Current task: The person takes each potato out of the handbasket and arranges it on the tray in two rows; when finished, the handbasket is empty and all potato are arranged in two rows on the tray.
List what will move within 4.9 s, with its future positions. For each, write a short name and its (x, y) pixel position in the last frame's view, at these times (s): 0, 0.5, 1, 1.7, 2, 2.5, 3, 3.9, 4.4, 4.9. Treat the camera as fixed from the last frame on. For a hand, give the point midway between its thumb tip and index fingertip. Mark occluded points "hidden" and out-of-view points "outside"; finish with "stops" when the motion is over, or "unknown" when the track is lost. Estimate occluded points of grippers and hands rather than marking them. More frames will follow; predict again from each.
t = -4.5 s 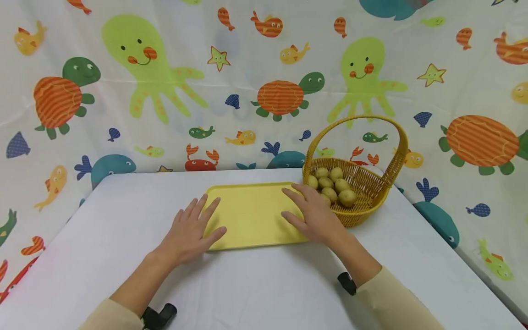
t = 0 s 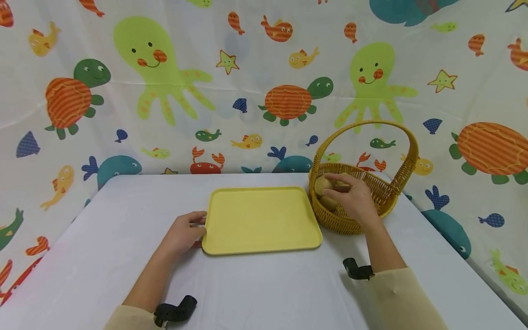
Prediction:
small brown potato: (323, 186) (307, 182) (285, 182) (262, 186) (256, 186) (244, 188) (237, 195) (227, 198) stops
right hand: (321, 184) (306, 180) (282, 179) (258, 183) (253, 184) (239, 186) (231, 193) (221, 194) (222, 195) (226, 190)

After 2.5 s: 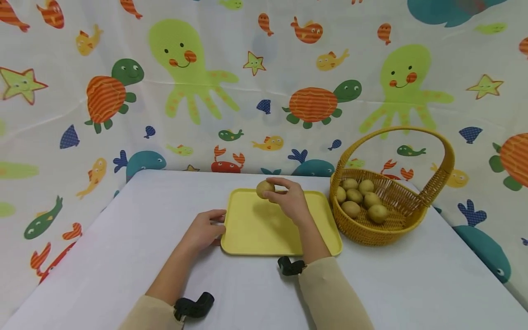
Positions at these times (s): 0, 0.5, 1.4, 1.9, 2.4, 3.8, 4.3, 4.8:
small brown potato: (265, 190) (257, 196) (247, 198) stops
right hand: (260, 186) (251, 193) (241, 194) (242, 195) (246, 190) (277, 186) (296, 188) (319, 185)

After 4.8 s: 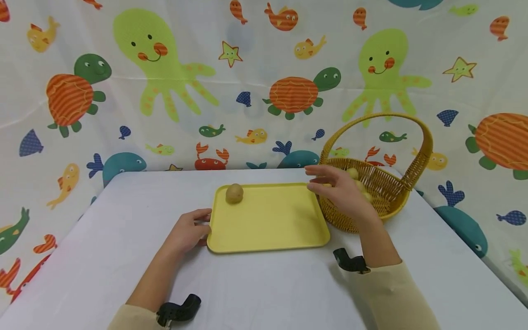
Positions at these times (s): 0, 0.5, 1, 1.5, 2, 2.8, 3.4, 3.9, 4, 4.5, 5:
small yellowish potato: (366, 198) (366, 198) (366, 198) (366, 198) (361, 200) (359, 201) (358, 196) (357, 189) (356, 188) (354, 182) (346, 178)
right hand: (303, 177) (332, 173) (354, 177) (360, 189) (358, 196) (356, 199) (355, 195) (354, 187) (354, 186) (351, 181) (345, 175)

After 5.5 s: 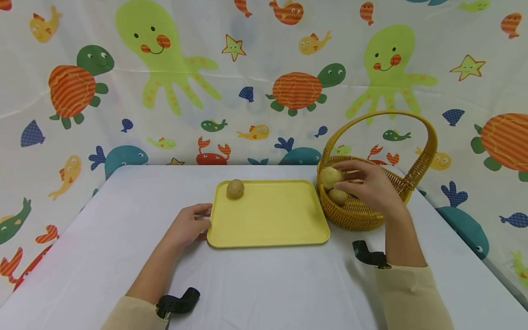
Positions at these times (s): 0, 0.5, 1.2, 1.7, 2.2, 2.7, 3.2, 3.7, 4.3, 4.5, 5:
small yellowish potato: (331, 178) (310, 183) (293, 178) (282, 175) (270, 177) (263, 182) (259, 188) stops
right hand: (331, 176) (310, 182) (293, 177) (280, 173) (266, 175) (259, 180) (255, 186) (253, 183) (253, 185) (252, 186) (255, 181)

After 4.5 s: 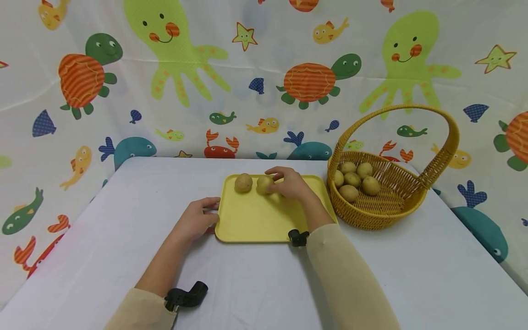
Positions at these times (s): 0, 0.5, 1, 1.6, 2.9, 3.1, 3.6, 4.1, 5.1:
right hand: (261, 181) (264, 177) (269, 169) (277, 163) (324, 166) (333, 165) (339, 168) (346, 175) (345, 189)

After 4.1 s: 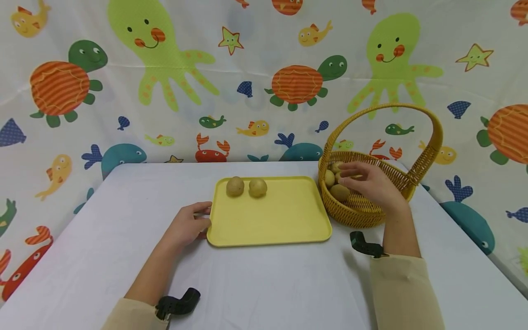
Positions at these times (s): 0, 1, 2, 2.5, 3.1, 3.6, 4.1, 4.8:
small tan potato: (339, 192) (339, 192) (336, 192) (335, 191) (336, 189) (337, 186) (336, 181) (339, 175)
right hand: (335, 174) (336, 189) (334, 192) (332, 190) (333, 188) (333, 185) (334, 180) (337, 174)

